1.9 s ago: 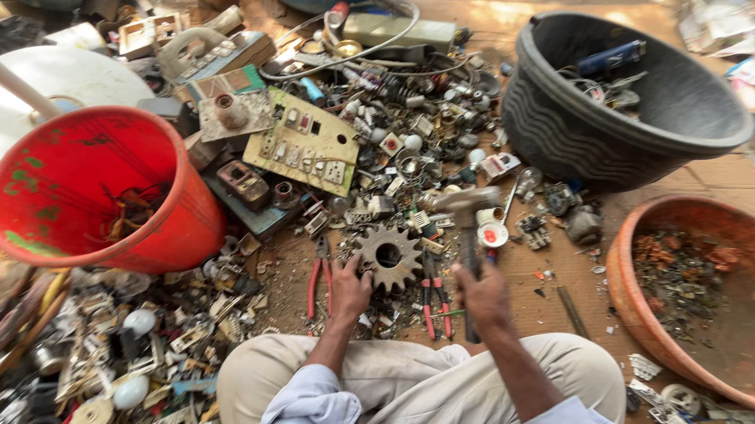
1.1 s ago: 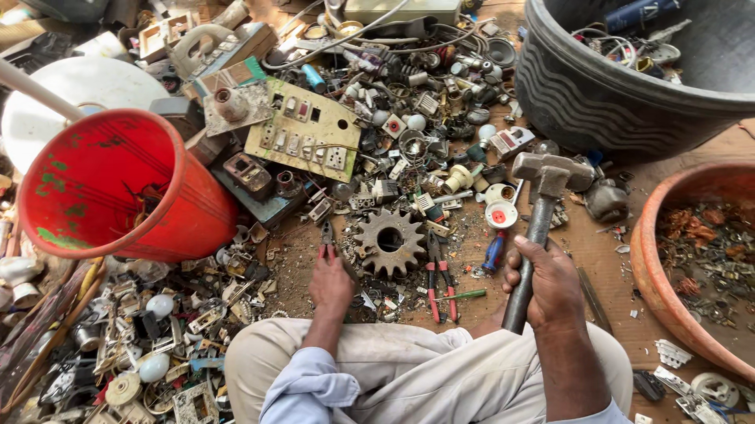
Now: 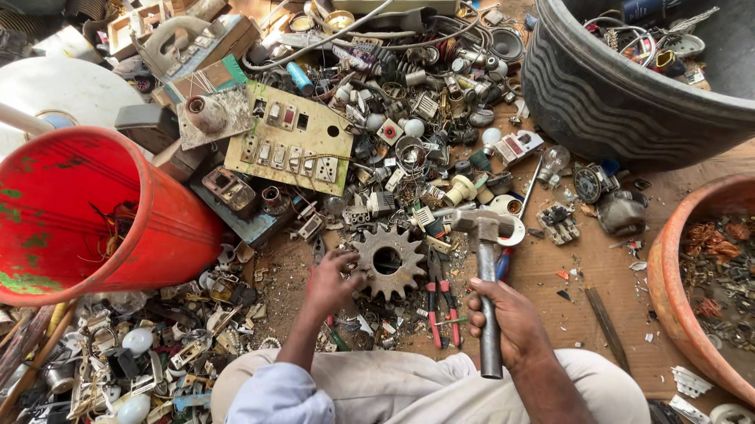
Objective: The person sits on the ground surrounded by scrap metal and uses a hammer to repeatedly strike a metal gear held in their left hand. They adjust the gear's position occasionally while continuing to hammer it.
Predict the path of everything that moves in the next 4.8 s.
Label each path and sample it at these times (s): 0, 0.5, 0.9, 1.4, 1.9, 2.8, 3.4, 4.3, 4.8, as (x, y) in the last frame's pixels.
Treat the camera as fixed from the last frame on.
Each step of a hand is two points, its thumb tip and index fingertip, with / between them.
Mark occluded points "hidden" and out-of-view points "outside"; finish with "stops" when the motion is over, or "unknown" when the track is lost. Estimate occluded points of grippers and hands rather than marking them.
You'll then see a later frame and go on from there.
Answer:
metal-handled hammer: (486, 269) (458, 281) (436, 277) (423, 305) (415, 310) stops
red and black handled pliers: (440, 297) (440, 297) (440, 297) (440, 297) (440, 297) (442, 297) (443, 297) (360, 335) (361, 333)
small metal scrap part: (353, 266) (359, 264) (368, 272) (381, 284) (396, 298) (393, 293) (360, 269) (338, 263) (341, 268)
left hand: (361, 277)/(356, 257) (360, 278)/(358, 259) (366, 278)/(360, 259) (375, 275)/(372, 255) (391, 302)/(393, 283) (385, 298)/(387, 285) (352, 272)/(354, 260) (330, 265)/(336, 254) (334, 268)/(339, 260)
right hand: (478, 281)/(477, 284) (448, 295)/(452, 305) (419, 307)/(428, 304) (410, 322)/(418, 324) (402, 308)/(402, 299) (414, 296)/(414, 290) (444, 296)/(443, 300) (389, 372)/(377, 351) (390, 368)/(372, 343)

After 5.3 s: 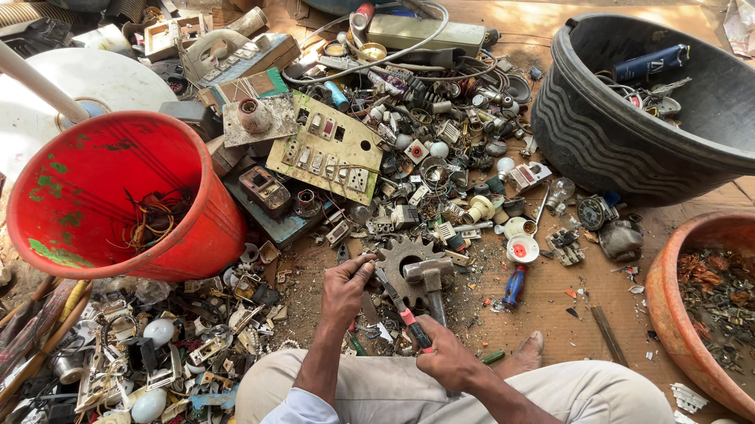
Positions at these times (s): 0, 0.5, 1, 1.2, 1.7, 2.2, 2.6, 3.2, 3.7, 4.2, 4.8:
metal-handled hammer: (436, 306) (436, 306) (436, 306) (436, 306) (436, 306) (436, 306) (436, 306) (436, 306) (498, 296) (473, 317) (466, 313)
red and black handled pliers: (406, 313) (412, 315) (410, 317) (408, 320) (416, 316) (477, 276) (482, 286) stops
left hand: (370, 266)/(374, 257) (369, 263)/(380, 268) (369, 265)/(376, 269) (371, 268)/(377, 271) (368, 264)/(376, 272) (394, 278)/(388, 264) (396, 284)/(396, 273) (363, 277)/(355, 267) (345, 272)/(344, 281) (351, 280)/(351, 280) (393, 263)/(396, 253)
right hand: (424, 358)/(409, 332) (438, 365)/(405, 327) (433, 367)/(418, 348) (430, 368)/(420, 350) (435, 359)/(415, 341) (475, 300)/(478, 287) (477, 277)/(489, 271) (451, 305)/(446, 323) (483, 296)/(485, 295) (458, 315)/(463, 322) (453, 310)/(458, 318)

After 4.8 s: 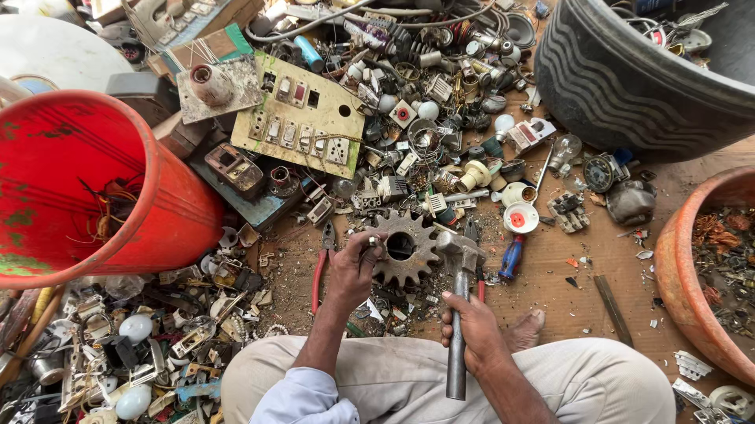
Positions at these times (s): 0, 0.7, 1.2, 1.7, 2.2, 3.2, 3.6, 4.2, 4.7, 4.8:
metal-handled hammer: (460, 297) (455, 301) (454, 302) (453, 301) (459, 291) (433, 270) (428, 273) (432, 288) (443, 282) (452, 290)
small metal scrap part: (373, 240) (375, 239) (380, 239) (385, 244) (391, 249) hidden hidden hidden hidden hidden
left hand: (380, 247)/(383, 236) (381, 248)/(382, 235) (386, 250)/(384, 235) (390, 252)/(391, 238) (392, 255)/(396, 243) (387, 256)/(395, 240) (389, 258)/(394, 239) (384, 262)/(392, 243) stops
right hand: (446, 294)/(452, 301) (441, 298)/(446, 304) (440, 299)/(443, 304) (438, 300)/(443, 304) (446, 296)/(446, 299) (432, 299)/(445, 263) (433, 300)/(446, 263) (426, 311)/(440, 276) (437, 305)/(451, 269) (439, 311)/(452, 274)

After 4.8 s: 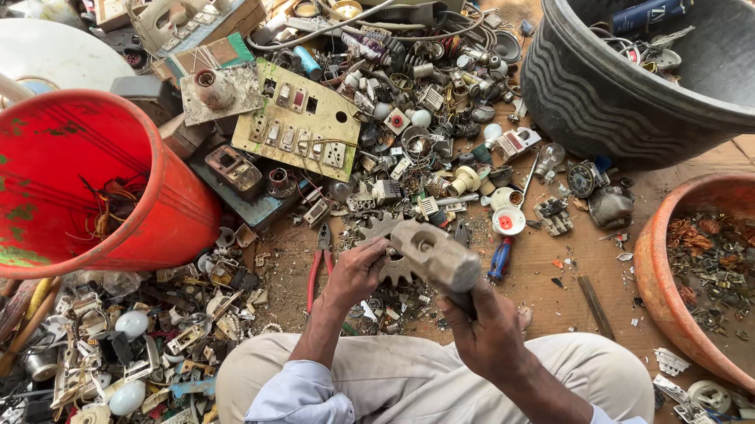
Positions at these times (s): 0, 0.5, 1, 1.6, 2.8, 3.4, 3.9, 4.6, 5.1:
metal-handled hammer: (453, 280) (445, 276) (420, 284) (471, 264) (463, 272) (463, 274) (456, 273) stops
small metal scrap part: hidden hidden hidden hidden (347, 231) (353, 231) (368, 233) (358, 224) (358, 226)
flat metal chisel blade: hidden hidden hidden (376, 331) (363, 247) (371, 244) (376, 246) (366, 238) (365, 238)
left hand: (385, 259)/(389, 245) (388, 256)/(393, 240) (374, 257)/(383, 247) (374, 277)/(372, 276) (359, 240)/(358, 228) (373, 241)/(368, 232) (386, 248)/(382, 241) (368, 234)/(369, 228) (372, 238)/(364, 232)
right hand: (440, 301)/(452, 266) (437, 300)/(450, 277) (427, 312)/(435, 280) (466, 259)/(459, 263) (457, 262)/(454, 270) (458, 264)/(454, 272) (446, 270)/(446, 277) (449, 271)/(447, 275) (444, 275)/(443, 280)

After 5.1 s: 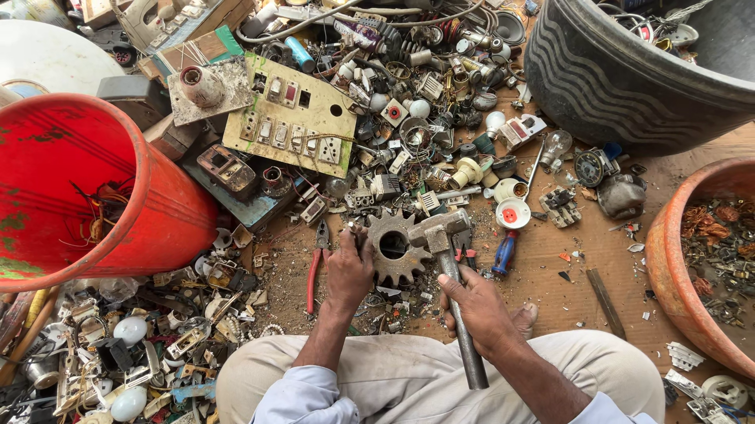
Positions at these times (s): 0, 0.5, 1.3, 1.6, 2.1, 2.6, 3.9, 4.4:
metal-handled hammer: (452, 279) (452, 281) (450, 267) (418, 240) (407, 243) (413, 246) (446, 277) (440, 263)
flat metal chisel blade: (360, 241) (361, 244) (371, 243) (375, 246) hidden hidden (361, 242) (373, 242)
left hand: (368, 240)/(359, 234) (368, 244)/(361, 247) (376, 241)/(370, 247) (378, 244)/(371, 244) (376, 245)/(370, 241) (379, 247)/(374, 251) (366, 243)/(364, 250) (375, 243)/(371, 252)
right hand: (441, 278)/(440, 283) (442, 277)/(440, 282) (441, 279)/(439, 260) (424, 273)/(429, 231) (419, 268)/(422, 230) (413, 269)/(422, 235) (439, 286)/(437, 286) (434, 287)/(450, 249)

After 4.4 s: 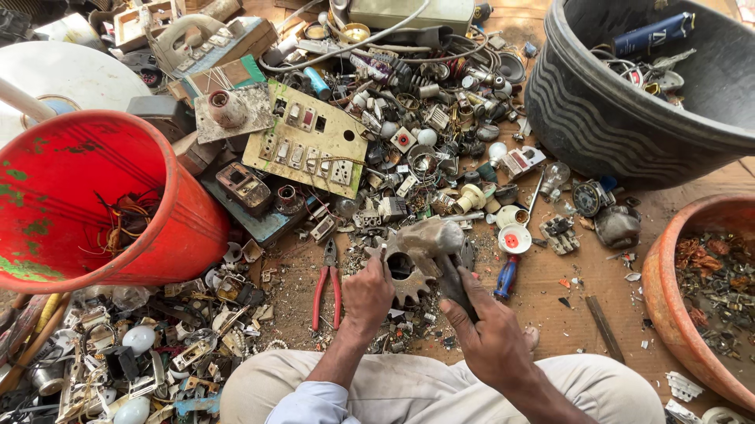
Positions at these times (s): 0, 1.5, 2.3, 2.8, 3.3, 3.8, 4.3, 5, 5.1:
metal-handled hammer: (451, 280) (459, 293) (452, 284) (455, 301) (440, 309) stops
small metal scrap part: hidden hidden hidden hidden hidden hidden (366, 272) (351, 246) (345, 242)
flat metal chisel blade: (382, 259) (367, 261) (389, 257) (367, 271) (359, 259) (371, 268) (367, 266) (362, 263) (362, 258)
left hand: (384, 260)/(379, 269) (373, 265)/(370, 271) (390, 265)/(384, 278) (358, 257)/(361, 263) (372, 267)/(365, 270) (375, 269)/(378, 265) (371, 286)/(377, 272) (355, 254)/(362, 245) (352, 250)/(359, 239)
right hand: (445, 303)/(459, 267) (454, 299)/(450, 294) (443, 304)/(447, 277) (450, 298)/(446, 296) (431, 300)/(429, 304) (430, 299)/(426, 302) stops

